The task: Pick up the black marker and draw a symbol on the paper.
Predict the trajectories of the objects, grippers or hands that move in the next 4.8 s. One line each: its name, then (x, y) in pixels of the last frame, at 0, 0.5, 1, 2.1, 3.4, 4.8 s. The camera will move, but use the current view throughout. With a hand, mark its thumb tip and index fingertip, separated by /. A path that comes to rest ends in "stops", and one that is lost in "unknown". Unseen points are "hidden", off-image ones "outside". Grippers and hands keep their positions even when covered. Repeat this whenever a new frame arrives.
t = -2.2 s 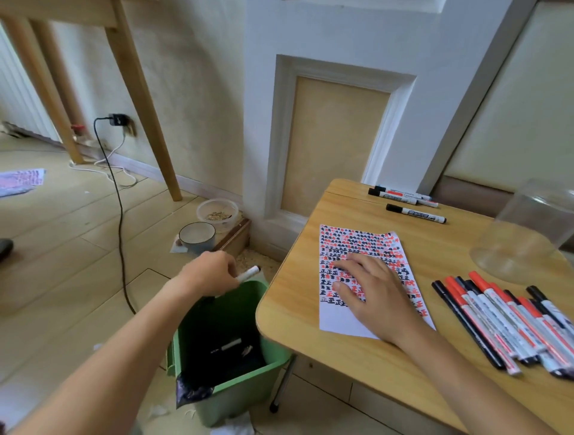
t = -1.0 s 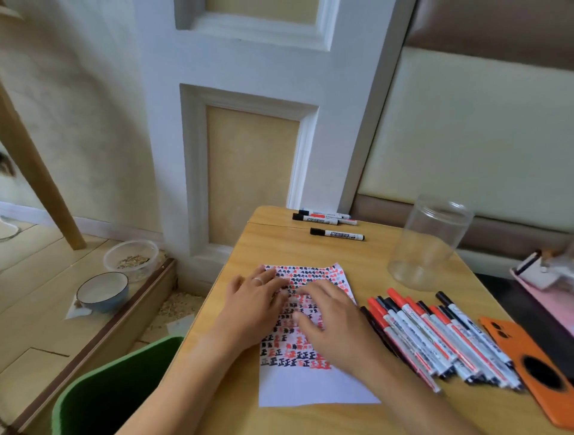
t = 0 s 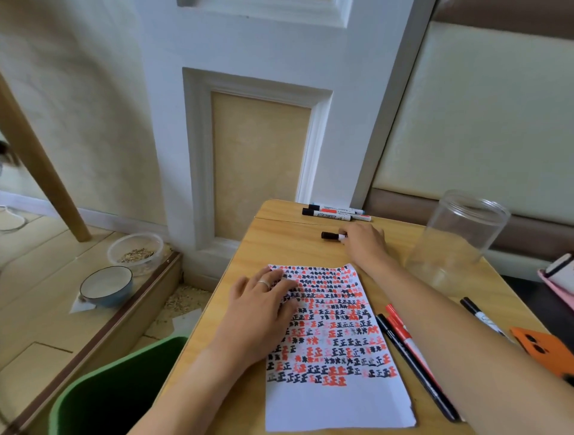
black whiteboard marker: (345, 238) (326, 283) (346, 359) (365, 367) (409, 354) (404, 355)
left hand: (297, 292)/(299, 273) (305, 287)/(304, 258) (336, 342)/(312, 354) (314, 323)/(311, 306) (318, 339)/(302, 289) (324, 349)/(302, 292)
right hand: (345, 234)/(341, 229) (323, 282)/(318, 275) (334, 358)/(339, 352) (357, 362)/(353, 346) (361, 354)/(375, 365) (358, 356)/(370, 367)

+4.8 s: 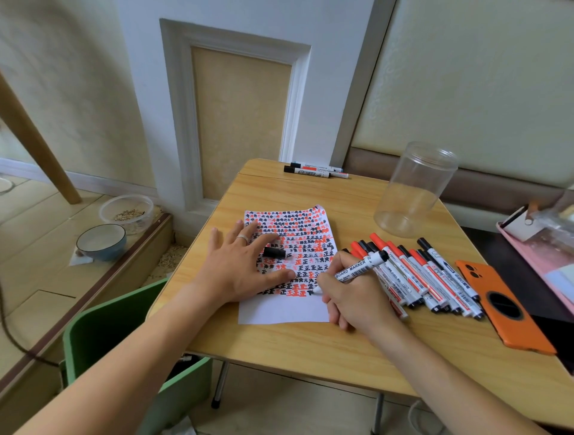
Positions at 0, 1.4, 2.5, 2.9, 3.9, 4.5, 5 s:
black whiteboard marker: (355, 270) (354, 268) (342, 266) (321, 258) (312, 270) (309, 274) (377, 245)
left hand: (292, 270)/(278, 232) (294, 270)/(278, 230) (304, 267)/(305, 261) (296, 253)/(301, 249) (302, 268)/(297, 265) (305, 271)/(301, 265) (274, 255)/(274, 237)
right hand: (320, 275)/(329, 283) (319, 275)/(329, 282) (329, 252)/(318, 261) (328, 258)/(333, 258) (309, 274)/(314, 272) (308, 281)/(309, 273) (360, 263)/(374, 242)

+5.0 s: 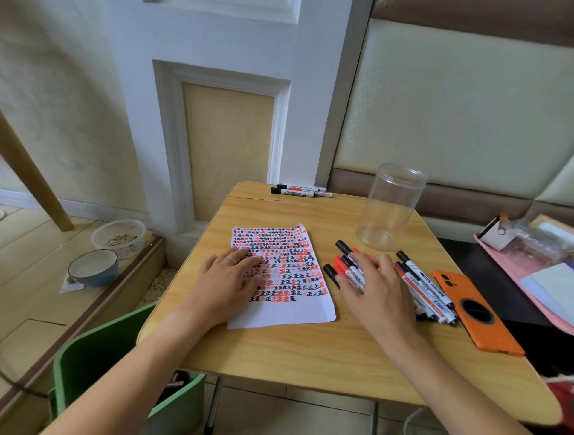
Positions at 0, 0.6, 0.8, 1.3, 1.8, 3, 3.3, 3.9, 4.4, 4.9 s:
black whiteboard marker: (357, 259) (365, 265) (361, 264) (372, 277) stops
black whiteboard marker: (301, 187) (301, 187) (301, 187) (301, 187) (301, 187) (292, 188) (288, 193) (285, 212) (293, 218) (292, 206)
red whiteboard marker: (311, 192) (311, 192) (311, 192) (311, 192) (311, 192) (301, 195) (296, 202) (304, 223) (309, 225) (314, 227)
black-capped white marker: (293, 193) (293, 193) (293, 193) (293, 193) (293, 193) (289, 195) (286, 201) (280, 217) stops
left hand: (260, 272)/(261, 256) (260, 273)/(262, 257) (261, 273)/(262, 256) (265, 273)/(262, 260) (265, 250)/(263, 234) (264, 247)/(263, 235) (265, 249)/(263, 236) (265, 252)/(263, 238) (265, 255)/(263, 238) (264, 244)/(259, 223)
right hand: (341, 277)/(353, 256) (342, 286)/(363, 278) (338, 284)/(365, 278) (286, 305)/(287, 291) (276, 276)/(292, 282) (284, 195)/(298, 187) (282, 200)/(290, 191) (286, 230)/(289, 219) (288, 218)/(291, 219) (293, 208)/(294, 210)

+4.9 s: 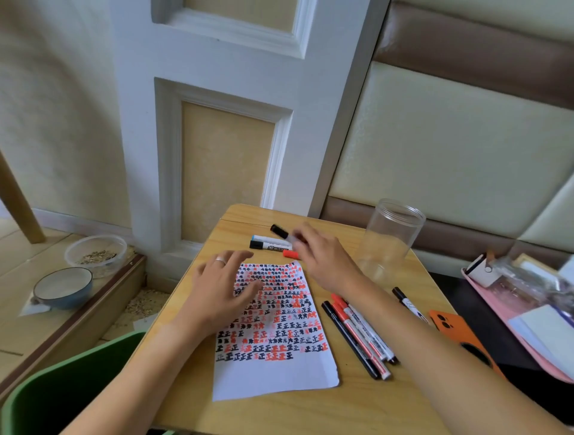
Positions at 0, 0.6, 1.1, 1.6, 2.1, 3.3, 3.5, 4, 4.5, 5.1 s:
black whiteboard marker: (294, 239) (288, 317) (306, 319) (310, 319) (320, 336) (339, 336) stops
left hand: (262, 278)/(256, 253) (285, 308)/(270, 322) (288, 301)/(279, 320) (287, 298)/(277, 314) (267, 314)/(262, 299) (269, 315)/(252, 277) stops
right hand: (294, 240)/(294, 242) (283, 321)/(284, 317) (286, 317)/(291, 316) (291, 315)/(294, 312) (327, 314)/(312, 302) (302, 339)/(315, 345) stops

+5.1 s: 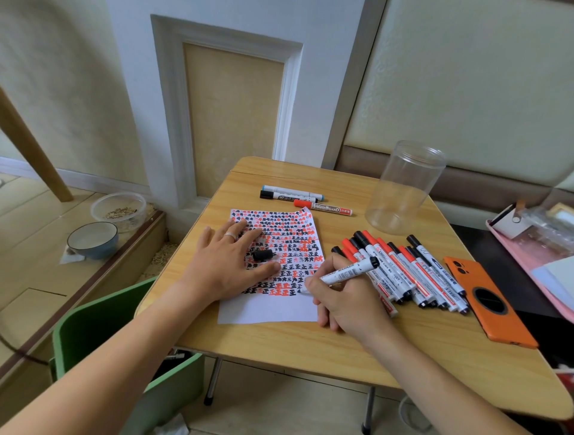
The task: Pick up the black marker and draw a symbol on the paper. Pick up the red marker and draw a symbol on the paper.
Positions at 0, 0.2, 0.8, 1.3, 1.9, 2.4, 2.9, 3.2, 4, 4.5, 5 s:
black whiteboard marker: (343, 274) (342, 274) (345, 272) (346, 271) (318, 260) (310, 268) (308, 269) (277, 259) (141, 290) (151, 366) hidden
left hand: (277, 261)/(261, 225) (278, 261)/(261, 225) (275, 258)/(270, 235) (288, 270)/(295, 259) (290, 260)/(292, 255) (306, 274)/(308, 263) (309, 273)/(305, 265) (279, 262)/(275, 253) (146, 292)/(126, 294) (226, 232)/(232, 218) (259, 242)/(266, 229)
right hand: (308, 278)/(319, 283) (308, 278)/(318, 284) (311, 280)/(321, 285) (324, 264)/(318, 265) (333, 252)/(328, 257) (317, 268)/(318, 269) (314, 270)/(316, 271) (301, 245)/(299, 248) (270, 254)/(266, 237) (268, 254)/(265, 236) (291, 220)/(287, 217)

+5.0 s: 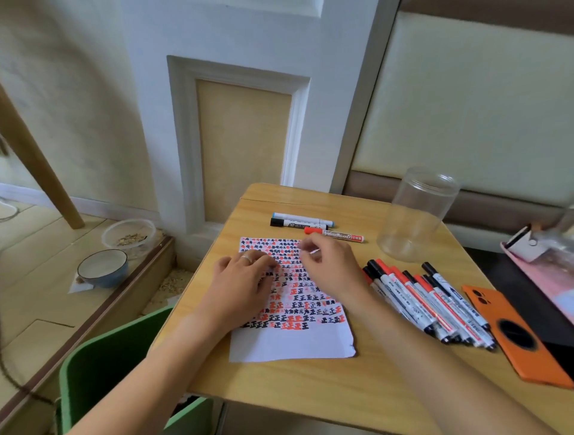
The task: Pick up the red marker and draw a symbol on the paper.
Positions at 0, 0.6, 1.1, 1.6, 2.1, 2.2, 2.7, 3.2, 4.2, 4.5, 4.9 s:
red whiteboard marker: (335, 235) (330, 233) (305, 275) (306, 296) (321, 302) (320, 306) (322, 305) (340, 277) (352, 300) stops
left hand: (272, 273)/(278, 259) (272, 270)/(278, 255) (291, 269)/(296, 267) (301, 289)/(286, 305) (284, 280)/(281, 283) (280, 279)/(280, 275) (289, 286)/(286, 269) (288, 298)/(277, 264) (287, 300)/(277, 264) (295, 309)/(276, 264) (294, 307)/(277, 264)
right hand: (304, 250)/(299, 246) (328, 226)/(328, 225) (309, 283)/(304, 268) (298, 303)/(305, 293) (302, 304)/(316, 295) (301, 306)/(312, 299) (307, 301)/(316, 299) (338, 272)/(334, 271) (319, 296)/(329, 307) (325, 303)/(333, 314) (323, 304)/(332, 313)

